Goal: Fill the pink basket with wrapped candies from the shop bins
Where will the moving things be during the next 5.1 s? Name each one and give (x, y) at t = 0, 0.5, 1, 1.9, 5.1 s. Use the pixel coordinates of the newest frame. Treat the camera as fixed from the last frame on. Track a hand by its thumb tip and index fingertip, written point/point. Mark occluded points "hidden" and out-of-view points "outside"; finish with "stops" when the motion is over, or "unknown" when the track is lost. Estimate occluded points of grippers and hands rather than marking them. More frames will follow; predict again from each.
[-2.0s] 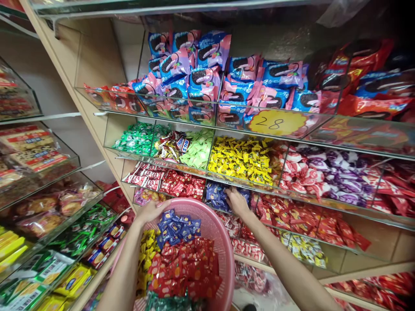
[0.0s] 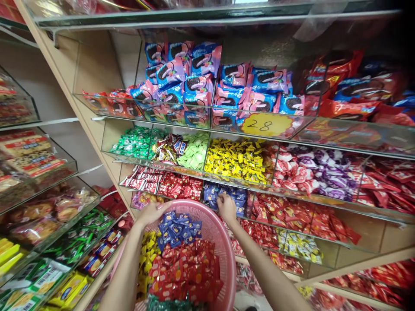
blue wrapped candy: hidden hidden (227, 196) (201, 215) hidden
left hand: (170, 204)/(160, 215) (168, 204)/(158, 215) (174, 202)/(162, 213) (173, 203)/(161, 214) (186, 200)/(188, 202)
right hand: (218, 197)/(217, 197) (218, 197)/(217, 199) (226, 194)/(223, 196) (208, 212)/(205, 206) (242, 255)/(238, 276)

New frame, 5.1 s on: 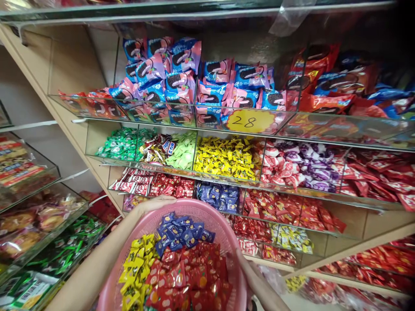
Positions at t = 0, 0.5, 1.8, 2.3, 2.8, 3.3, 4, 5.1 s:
blue wrapped candy: hidden hidden (234, 203) (198, 218) hidden hidden hidden hidden
blue wrapped candy: hidden hidden hidden hidden hidden hidden (225, 200) (202, 213)
right hand: (232, 253)/(229, 274) (241, 219)/(238, 219) (231, 201)/(232, 200) (200, 222)/(199, 213) (221, 200)/(221, 201) (220, 204)/(225, 201) (230, 199)/(231, 197) (201, 220)/(200, 210)

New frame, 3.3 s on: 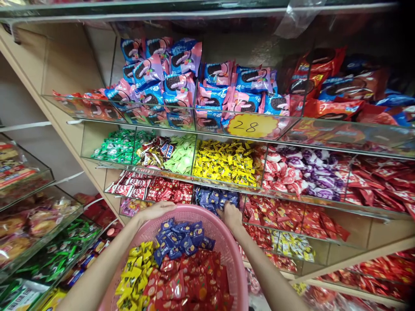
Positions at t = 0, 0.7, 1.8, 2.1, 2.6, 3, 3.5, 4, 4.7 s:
blue wrapped candy: hidden (225, 207) (201, 220) (196, 224) hidden hidden hidden hidden hidden
right hand: (220, 209)/(225, 206) (229, 205)/(231, 203) (199, 228)/(198, 217) (196, 230)/(194, 219) (196, 223)/(192, 218) (215, 203)/(212, 203) (207, 205)/(209, 207) (206, 203)/(208, 206) (220, 207)/(217, 204)

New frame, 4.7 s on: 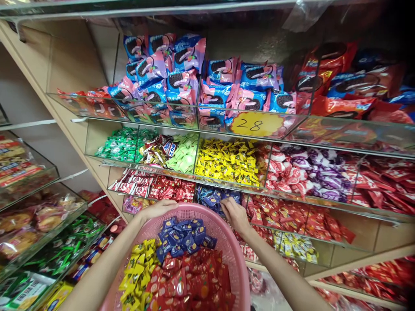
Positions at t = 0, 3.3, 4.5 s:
blue wrapped candy: (222, 210) (200, 216) (187, 222)
right hand: (223, 206)/(219, 203) (209, 226)/(205, 222) (192, 219)/(189, 213)

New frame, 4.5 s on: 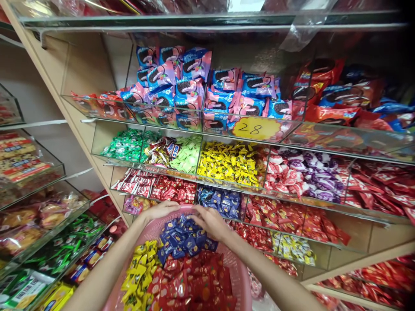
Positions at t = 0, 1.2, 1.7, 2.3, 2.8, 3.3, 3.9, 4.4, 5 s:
blue wrapped candy: hidden (226, 199) (218, 201) (208, 211) (197, 223) (189, 236) hidden hidden hidden
right hand: (194, 217)/(191, 212) (225, 196)/(225, 198) (224, 200)/(224, 203) (212, 219)/(211, 215) (198, 226)/(199, 226) (190, 237)/(188, 238) (192, 229)/(186, 226) (206, 205)/(206, 207) (226, 205)/(225, 200)

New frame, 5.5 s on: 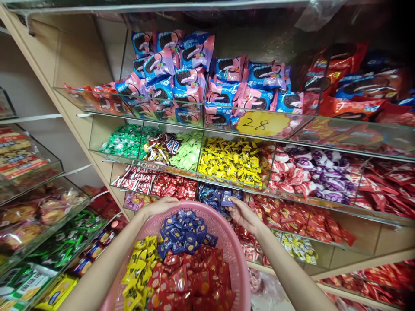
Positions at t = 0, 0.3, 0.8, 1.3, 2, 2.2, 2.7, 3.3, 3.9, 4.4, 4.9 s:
blue wrapped candy: (227, 200) (224, 202) (188, 232) (188, 232) (189, 225) (189, 226) hidden hidden hidden hidden hidden
blue wrapped candy: hidden hidden hidden hidden hidden hidden hidden hidden (234, 199) (211, 211) (200, 221)
right hand: (231, 200)/(231, 198) (227, 201)/(228, 199) (188, 235)/(192, 234) (189, 231)/(193, 228) (182, 231)/(186, 223) (181, 234)/(184, 226) (220, 192)/(218, 193) (228, 195)/(225, 191) (228, 197)/(230, 194) (218, 210)/(218, 206) (202, 218)/(207, 219)

